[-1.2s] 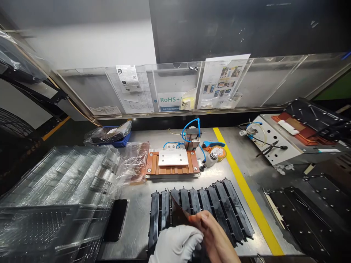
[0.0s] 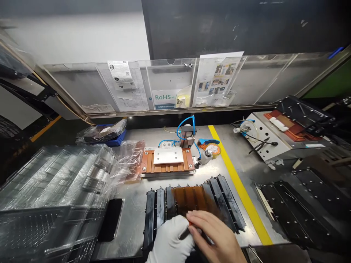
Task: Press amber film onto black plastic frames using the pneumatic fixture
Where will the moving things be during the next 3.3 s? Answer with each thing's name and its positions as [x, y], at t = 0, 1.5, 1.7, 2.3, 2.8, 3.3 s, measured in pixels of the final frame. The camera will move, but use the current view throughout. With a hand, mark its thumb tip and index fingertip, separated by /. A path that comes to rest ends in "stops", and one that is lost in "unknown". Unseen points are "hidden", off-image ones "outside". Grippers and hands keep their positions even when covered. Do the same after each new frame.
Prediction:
amber film sheet: [192, 202] [210, 190] [188, 202] [169, 186] [168, 160] [169, 157]
left hand: [198, 229]/[201, 232] [115, 219]/[112, 208] [123, 210]/[125, 200] [152, 180]/[152, 186] [157, 157]/[153, 162] [156, 153]/[152, 158]
right hand: [194, 231]/[187, 219] [208, 189]/[210, 189] [185, 198]/[189, 200] [184, 180]/[186, 190] [181, 155]/[187, 163] [180, 152]/[185, 159]

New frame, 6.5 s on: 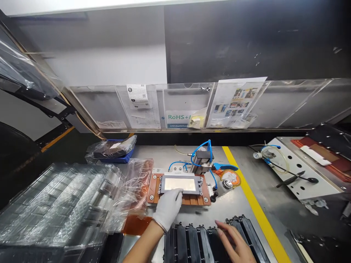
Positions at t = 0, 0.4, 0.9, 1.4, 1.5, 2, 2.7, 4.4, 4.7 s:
black plastic frame: [181, 185] [182, 185] [181, 185] [180, 222] [182, 238] [191, 258] outside hidden outside
left hand: [183, 197]/[185, 191] [186, 193]/[184, 180] [166, 186]/[164, 184] [154, 219]/[153, 215] [149, 222]/[151, 220] outside/[173, 253] outside unknown
right hand: [219, 226]/[214, 217] [217, 202]/[211, 193] [198, 188]/[199, 186] [211, 235]/[207, 226] [217, 245]/[208, 232] outside/[211, 255] outside unknown

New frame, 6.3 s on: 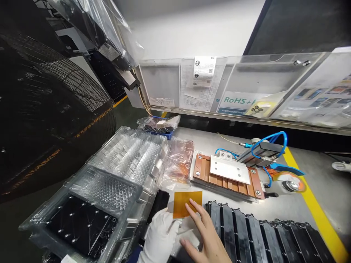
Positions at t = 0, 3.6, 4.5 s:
amber film sheet: [188, 204] [268, 231] [231, 169]
left hand: [175, 221]/[177, 216] [235, 205]/[232, 208] [213, 163]/[210, 164]
right hand: [186, 234]/[186, 206] [302, 242]/[290, 248] [247, 167]/[256, 177]

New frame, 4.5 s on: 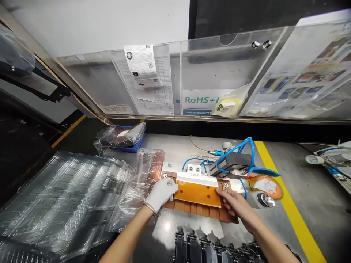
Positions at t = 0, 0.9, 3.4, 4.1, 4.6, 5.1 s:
black plastic frame: hidden hidden [200, 196] [199, 192] [198, 226] outside
left hand: [177, 187]/[173, 190] [177, 184]/[174, 188] [200, 208]/[199, 210] [172, 192]/[167, 181] [174, 218]/[168, 210] [163, 255]/[162, 233]
right hand: [215, 188]/[226, 200] [244, 214]/[245, 214] outside/[239, 248] [238, 217]/[232, 205] [237, 247]/[227, 231] outside

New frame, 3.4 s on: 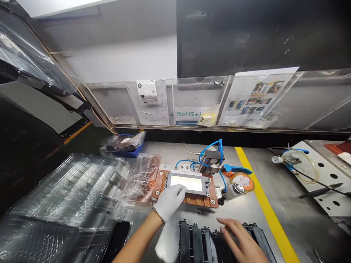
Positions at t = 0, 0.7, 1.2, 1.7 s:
black plastic frame: [188, 183] [188, 184] [186, 208] [190, 242]
left hand: [187, 191]/[187, 194] [167, 183]/[163, 177] [168, 202]/[164, 200] [159, 218]/[159, 207]
right hand: [222, 230]/[216, 221] [217, 200]/[214, 194] [213, 217]/[210, 213] [217, 256]/[207, 240]

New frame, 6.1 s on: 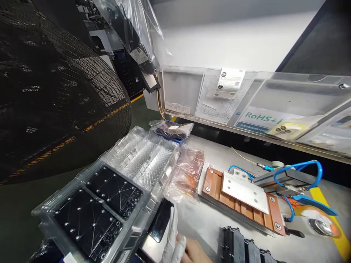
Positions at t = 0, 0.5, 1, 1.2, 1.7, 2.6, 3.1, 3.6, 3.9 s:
amber film sheet: hidden hidden hidden hidden hidden hidden [235, 258] [284, 258] [328, 256]
bunch of amber film sheets: hidden hidden hidden [184, 203] [185, 202] outside outside [210, 260] [198, 247]

